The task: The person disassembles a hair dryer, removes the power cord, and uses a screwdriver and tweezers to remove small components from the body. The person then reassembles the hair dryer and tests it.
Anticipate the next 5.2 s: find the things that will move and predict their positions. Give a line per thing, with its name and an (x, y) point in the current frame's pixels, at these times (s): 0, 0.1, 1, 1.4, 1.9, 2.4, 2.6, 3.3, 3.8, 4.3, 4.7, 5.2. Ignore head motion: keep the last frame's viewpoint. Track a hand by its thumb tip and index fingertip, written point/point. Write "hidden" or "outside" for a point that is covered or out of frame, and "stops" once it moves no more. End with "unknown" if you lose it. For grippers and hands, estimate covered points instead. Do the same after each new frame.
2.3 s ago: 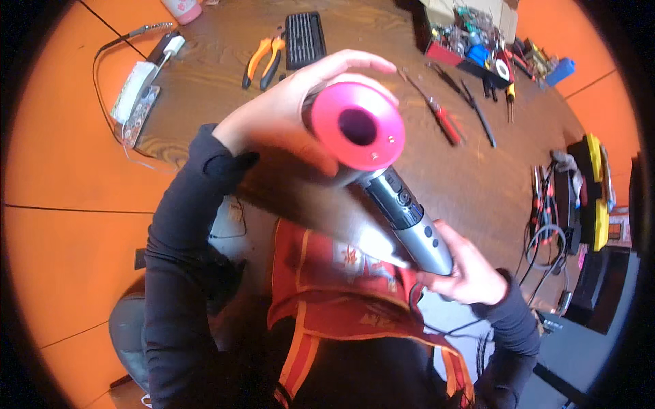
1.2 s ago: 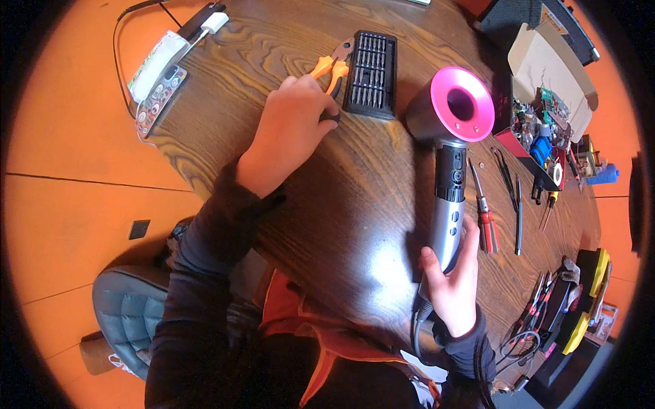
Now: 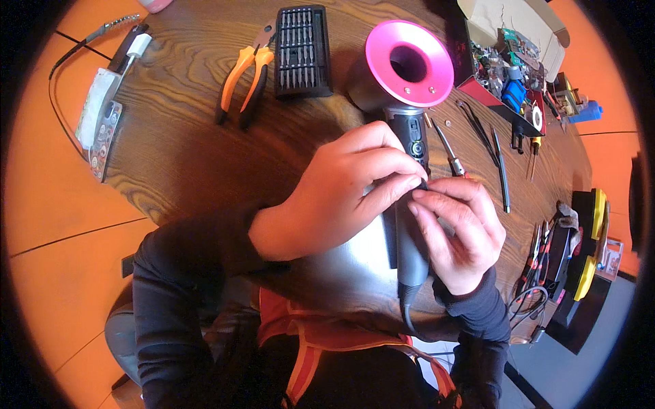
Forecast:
pink and gray hair dryer: (407, 121) (407, 121) (408, 125) (407, 125) (408, 126) (412, 125) (410, 124) (409, 141) (414, 145) (412, 145) (411, 137) (413, 131)
small black switch piece: (423, 185) (421, 184) (423, 132) (419, 130) (419, 132) (419, 134) (419, 134) (415, 148) hidden hidden hidden hidden
left hand: (408, 182)/(416, 173) (401, 183)/(409, 171) (364, 159)/(412, 142) (364, 157)/(411, 140) (364, 160)/(395, 152) (369, 158)/(391, 150) (360, 147)/(384, 139) (369, 17)/(407, 33) (389, 37)/(424, 52) (377, 34)/(412, 47) (362, 34)/(401, 40) (367, 35)/(375, 3)
right hand: (418, 208)/(422, 191) (417, 203)/(419, 187) (427, 140)/(437, 148) (425, 140)/(438, 139) (418, 132)/(429, 119) (424, 128)/(422, 135) (439, 144)/(437, 140) (391, 255)/(425, 212) (400, 230)/(426, 200) (398, 216)/(422, 183) (398, 203)/(422, 173) (484, 261)/(487, 237)

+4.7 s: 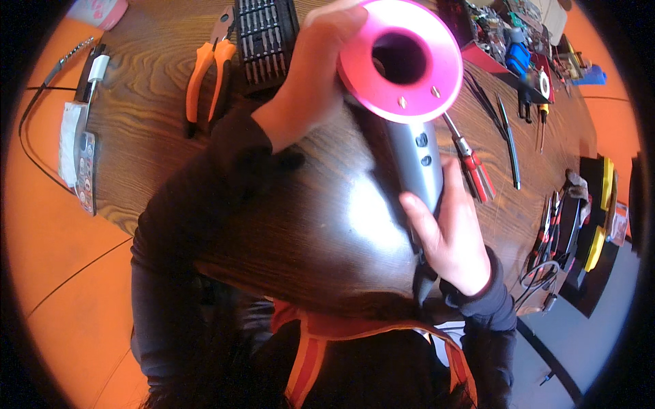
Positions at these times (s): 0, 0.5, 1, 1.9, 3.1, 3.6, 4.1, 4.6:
pink and gray hair dryer: (410, 123) (411, 116) (395, 95) (368, 78) hidden (369, 76) (376, 77) (385, 77)
black curved tweezers: (485, 102) (485, 102) (485, 102) (476, 93) (479, 102) (496, 103) (503, 121) (494, 125)
round silver button cap: hidden hidden hidden (457, 73) (457, 73) (476, 71) (509, 79) (495, 89)
left hand: (335, 5)/(384, 6) (340, 6)/outside (400, 232)/(436, 212) (373, 206)/(403, 192) unknown
right hand: (401, 197)/(425, 158) (496, 247)/(499, 222) (478, 241)/(482, 223) (490, 113)/(488, 102) (478, 111)/(484, 99) (493, 110)/(494, 100) (511, 131)/(492, 118) (498, 136)/(483, 120)

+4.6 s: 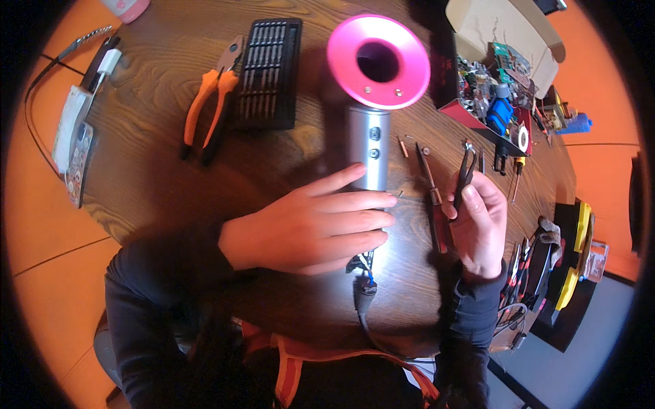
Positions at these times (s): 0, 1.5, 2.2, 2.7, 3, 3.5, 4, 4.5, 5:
black curved tweezers: (465, 179) (429, 183) (424, 163) (423, 163) (431, 174) (426, 172) (408, 176) (422, 173) (425, 175)
round silver button cap: (469, 146) (434, 139) (404, 139) (403, 137) (430, 146) (421, 142) (386, 151) (393, 155) (384, 160)
left hand: (350, 249)/(371, 240) (365, 263)/(398, 240) (337, 151)/(339, 127) (347, 141)/(360, 126) (351, 140)/(364, 126) (356, 155)/(353, 116) (378, 163)/(371, 144) (378, 166)/(375, 145) (379, 173)/(374, 153)
right hand: (467, 189)/(455, 174) (443, 186)/(417, 182) (428, 180)/(435, 165) (426, 182)/(431, 164) (431, 189)/(428, 170) (425, 189)/(426, 170) (410, 197)/(412, 176) (420, 193)/(424, 170) (425, 191)/(432, 170)

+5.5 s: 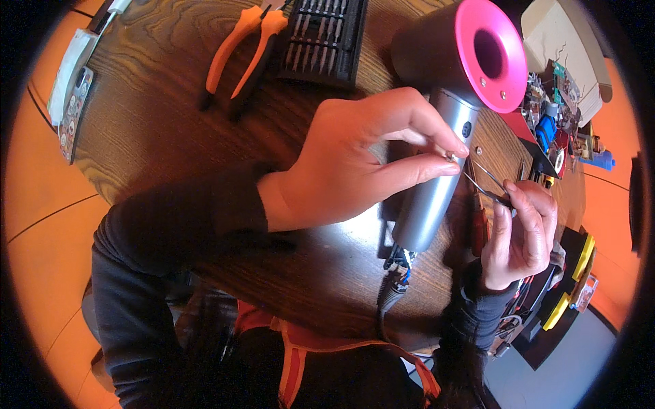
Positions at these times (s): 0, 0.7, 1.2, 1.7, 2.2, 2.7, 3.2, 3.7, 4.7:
black curved tweezers: (492, 191) (490, 184) (476, 205) (484, 202) (477, 200) (477, 200) (483, 199) (475, 201) (476, 195)
round silver button cap: (451, 156) (442, 152) (442, 165) (441, 174) (440, 187) (441, 186) (438, 183) (442, 194) (444, 179)
left hand: (436, 170)/(442, 147) (430, 176)/(435, 144) (424, 175)/(433, 152) (425, 187)/(431, 159) (430, 200)/(432, 181) (430, 199)/(434, 180) (420, 193)/(431, 174) (416, 198)/(435, 183) (412, 195)/(437, 155)
right hand: (488, 199)/(509, 180) (481, 197)/(495, 178) (466, 222)/(486, 203) (485, 215)/(504, 187) (480, 212)/(494, 186) (478, 211)/(494, 186) (485, 211)/(500, 185) (477, 213)/(493, 186) (476, 206)/(494, 182)

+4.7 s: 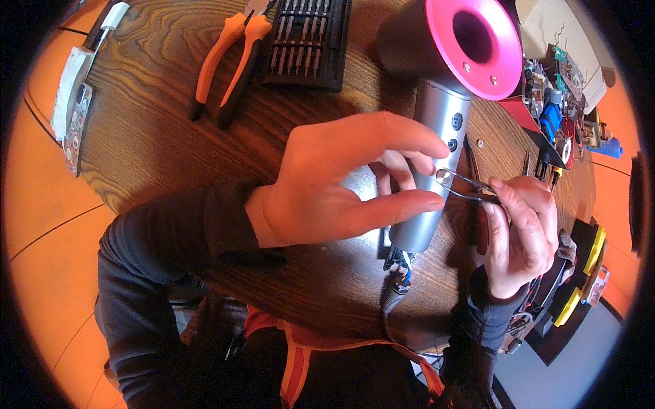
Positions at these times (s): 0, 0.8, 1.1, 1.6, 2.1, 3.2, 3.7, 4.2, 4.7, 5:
pink and gray hair dryer: (443, 107) (443, 107) (443, 107) (443, 107) (447, 105) (443, 102) (441, 103) (430, 95) (429, 94) (424, 95)
black curved tweezers: (478, 191) (502, 179) (501, 150) (493, 142) (495, 142) (524, 141) (510, 140) (523, 189) (502, 168) (497, 166)
round silver button cap: (443, 176) (500, 171) (479, 136) (466, 125) hidden hidden hidden hidden (429, 105) (424, 107)
left hand: (408, 194)/(430, 152) (400, 125)/(406, 111) unknown
right hand: (479, 203)/(496, 177) (491, 189)/(502, 166) (493, 164)/(503, 141) (486, 156)/(495, 135) (486, 151)/(493, 130) (511, 158)/(525, 140) (483, 152)/(494, 123) (514, 202)/(525, 179) (500, 176)/(506, 164) (496, 176)/(501, 164)

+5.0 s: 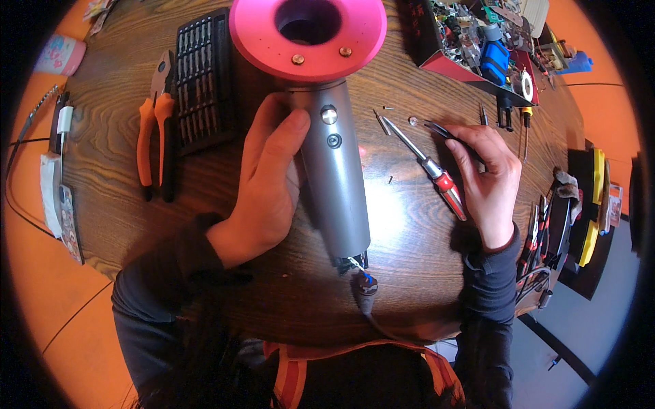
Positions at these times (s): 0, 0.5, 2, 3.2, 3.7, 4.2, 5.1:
black curved tweezers: (448, 135) (468, 141) (443, 190) (395, 176) (420, 143) (438, 132) (430, 148)
round silver button cap: (412, 121) (436, 124) (328, 168) (337, 183) (364, 146) (426, 103) (397, 165)
left hand: (280, 102)/(317, 91) (277, 103)/(313, 94) (316, 176)/(316, 160) (328, 193)/(328, 168) (304, 182)/(285, 148) (296, 171)/(286, 142) (325, 183)/(335, 157)
right hand: (452, 145)/(452, 130) (472, 152)/(471, 138) (442, 203)/(452, 176) (407, 190)/(403, 154) (429, 153)/(424, 126) (454, 136)/(429, 111) (419, 157)/(413, 127)

